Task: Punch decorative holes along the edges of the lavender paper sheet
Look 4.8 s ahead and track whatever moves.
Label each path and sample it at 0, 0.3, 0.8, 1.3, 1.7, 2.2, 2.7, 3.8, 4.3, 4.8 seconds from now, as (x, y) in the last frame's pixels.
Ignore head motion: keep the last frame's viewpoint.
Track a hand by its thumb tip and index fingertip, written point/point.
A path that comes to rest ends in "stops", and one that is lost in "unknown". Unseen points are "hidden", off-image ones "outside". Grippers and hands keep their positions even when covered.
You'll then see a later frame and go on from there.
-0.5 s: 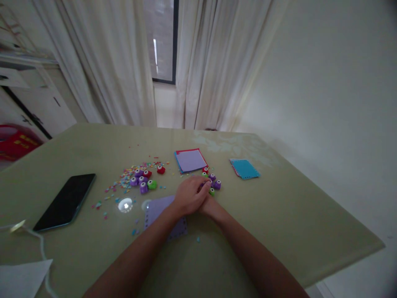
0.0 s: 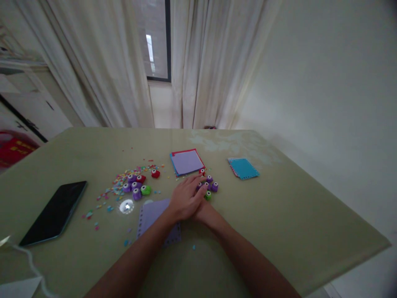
lavender paper sheet with punched edges: (159, 221) (159, 221) (166, 231) stops
green craft punch: hidden hidden (179, 205) (190, 200) (199, 197) stops
red craft punch: (141, 179) (141, 179) (141, 179) (141, 179) (152, 181) (185, 203) (182, 205) stops
left hand: (205, 185)/(208, 179) (205, 185)/(208, 178) (172, 211)/(176, 198) (172, 217)/(175, 203) (171, 223)/(175, 203) (174, 224)/(175, 202) (173, 225)/(174, 202) (168, 215)/(173, 198) (173, 220)/(175, 204) (173, 220)/(176, 205)

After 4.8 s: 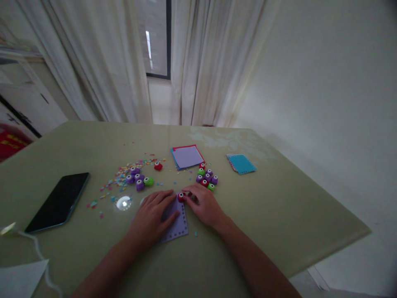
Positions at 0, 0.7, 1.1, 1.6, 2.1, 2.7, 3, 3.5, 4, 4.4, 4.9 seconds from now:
red craft punch: (181, 197) (181, 197) (182, 197) (183, 197) (181, 199) (179, 201) (178, 202) (187, 191) stops
left hand: (175, 210)/(177, 196) (176, 210)/(177, 197) (177, 211)/(178, 196) (179, 192)/(183, 182) (205, 174)/(211, 173) (202, 173)/(208, 174) (183, 174)/(189, 170) (162, 206)/(166, 197) (162, 209)/(166, 199) (162, 210)/(165, 201) (163, 212)/(165, 199)
right hand: (183, 196)/(180, 193) (184, 196)/(180, 193) (187, 196)/(180, 194) (185, 200)/(179, 195) (183, 207)/(181, 202) (181, 210)/(181, 207) (179, 205)/(177, 200) (189, 189)/(186, 187) (185, 191)/(185, 191) (186, 195)/(184, 190) (191, 194)/(185, 191)

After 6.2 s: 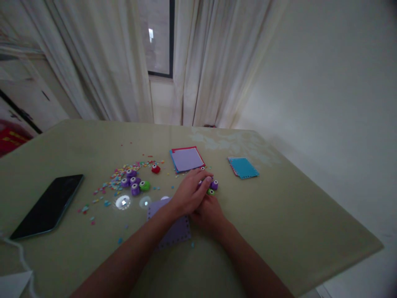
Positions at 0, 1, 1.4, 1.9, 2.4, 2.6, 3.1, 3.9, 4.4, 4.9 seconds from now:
lavender paper sheet with punched edges: (169, 223) (172, 221) (171, 215) (171, 215) (171, 215) (171, 215) (171, 215) (169, 214) (167, 235) (167, 232)
red craft punch: hidden (184, 198) (186, 198) (184, 198) hidden hidden hidden (191, 192) stops
left hand: (210, 178)/(215, 179) (173, 214)/(174, 196) (171, 215)/(173, 197) (174, 208)/(176, 195) (213, 177)/(219, 180) (208, 176)/(214, 185) (206, 177)/(210, 184) (174, 213)/(176, 198) (176, 224)/(172, 208) (172, 216)/(174, 199)
right hand: (189, 206)/(185, 196) (185, 201)/(183, 199) (188, 198)/(183, 196) (186, 199)/(182, 198) (191, 205)/(185, 193) (190, 206)/(184, 196) (190, 206)/(185, 196) (193, 196)/(190, 192) (193, 192)/(190, 191) (181, 204)/(181, 198)

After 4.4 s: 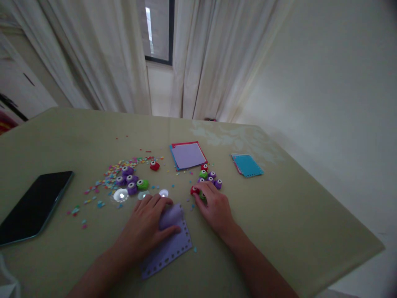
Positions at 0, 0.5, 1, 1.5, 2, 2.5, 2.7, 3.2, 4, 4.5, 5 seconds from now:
lavender paper sheet with punched edges: (167, 240) (168, 238) (172, 236) (160, 232) (162, 210) (164, 211) (164, 210) (164, 210) (161, 207) (158, 208) (158, 208)
green craft punch: (143, 185) (143, 185) (143, 185) (168, 183) (183, 205) (182, 205) (181, 207) (182, 202) (182, 209) (178, 211) (177, 210)
left hand: (177, 225)/(173, 208) (173, 217)/(175, 200) (176, 220)/(180, 209) (161, 227)/(171, 210) (169, 220)/(170, 194) (170, 219)/(171, 194) (170, 218)/(171, 193) (169, 219)/(171, 194) (169, 215)/(171, 191) stops
right hand: (196, 192)/(193, 191) (183, 206)/(183, 199) (163, 194)/(159, 188) (168, 182)/(164, 181) (186, 206)/(180, 201) (183, 208)/(180, 204) (184, 209)/(179, 205) (184, 206)/(181, 202) (184, 211)/(180, 207) (183, 213)/(176, 211) (182, 213)/(176, 211)

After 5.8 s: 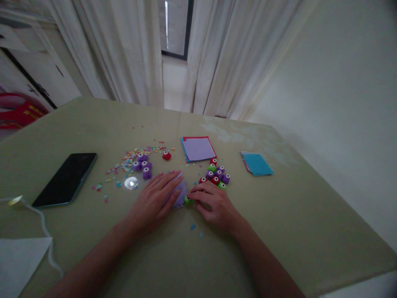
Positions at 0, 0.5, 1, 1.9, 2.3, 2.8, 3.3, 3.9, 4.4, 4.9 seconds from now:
lavender paper sheet with punched edges: (171, 192) (171, 192) (171, 192) (169, 194) (171, 209) (164, 205) (163, 195) stops
green craft punch: (188, 199) hidden hidden (204, 190) stops
purple craft punch: (147, 173) (147, 173) (147, 173) (147, 173) (147, 173) (185, 177) (185, 190) (183, 193) (180, 195) (179, 196)
left hand: (177, 192)/(184, 179) (223, 181)/(232, 176) (216, 180)/(223, 192) (171, 199)/(175, 182) (177, 213)/(182, 201) (172, 218)/(182, 194) (170, 202)/(174, 183) (171, 200)/(173, 180) (171, 202)/(175, 181) (171, 203)/(175, 181)

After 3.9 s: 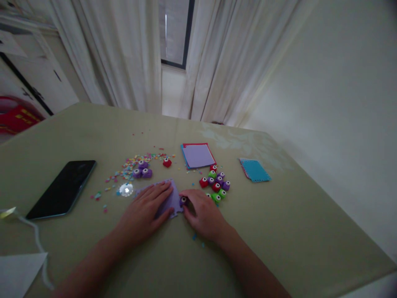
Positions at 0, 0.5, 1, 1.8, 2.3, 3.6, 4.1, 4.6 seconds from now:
purple craft punch: (184, 201) (181, 203) (180, 204) (180, 203) hidden hidden (198, 187) (198, 187)
purple craft punch: (147, 173) (147, 173) (147, 173) (147, 173) (147, 173) (147, 173) (148, 172) (188, 198)
left hand: (171, 208)/(174, 188) (171, 211)/(175, 188) (172, 212)/(176, 189) (179, 188)/(187, 179) (208, 178)/(216, 183) (169, 203)/(172, 187) (169, 213)/(173, 195) (169, 208)/(172, 191)
right hand: (184, 206)/(177, 197) (184, 207)/(176, 200) (184, 207)/(176, 201) (187, 208)/(178, 203) (184, 209)/(178, 203) (196, 189)/(189, 185) (149, 173)/(145, 172) (189, 202)/(185, 196)

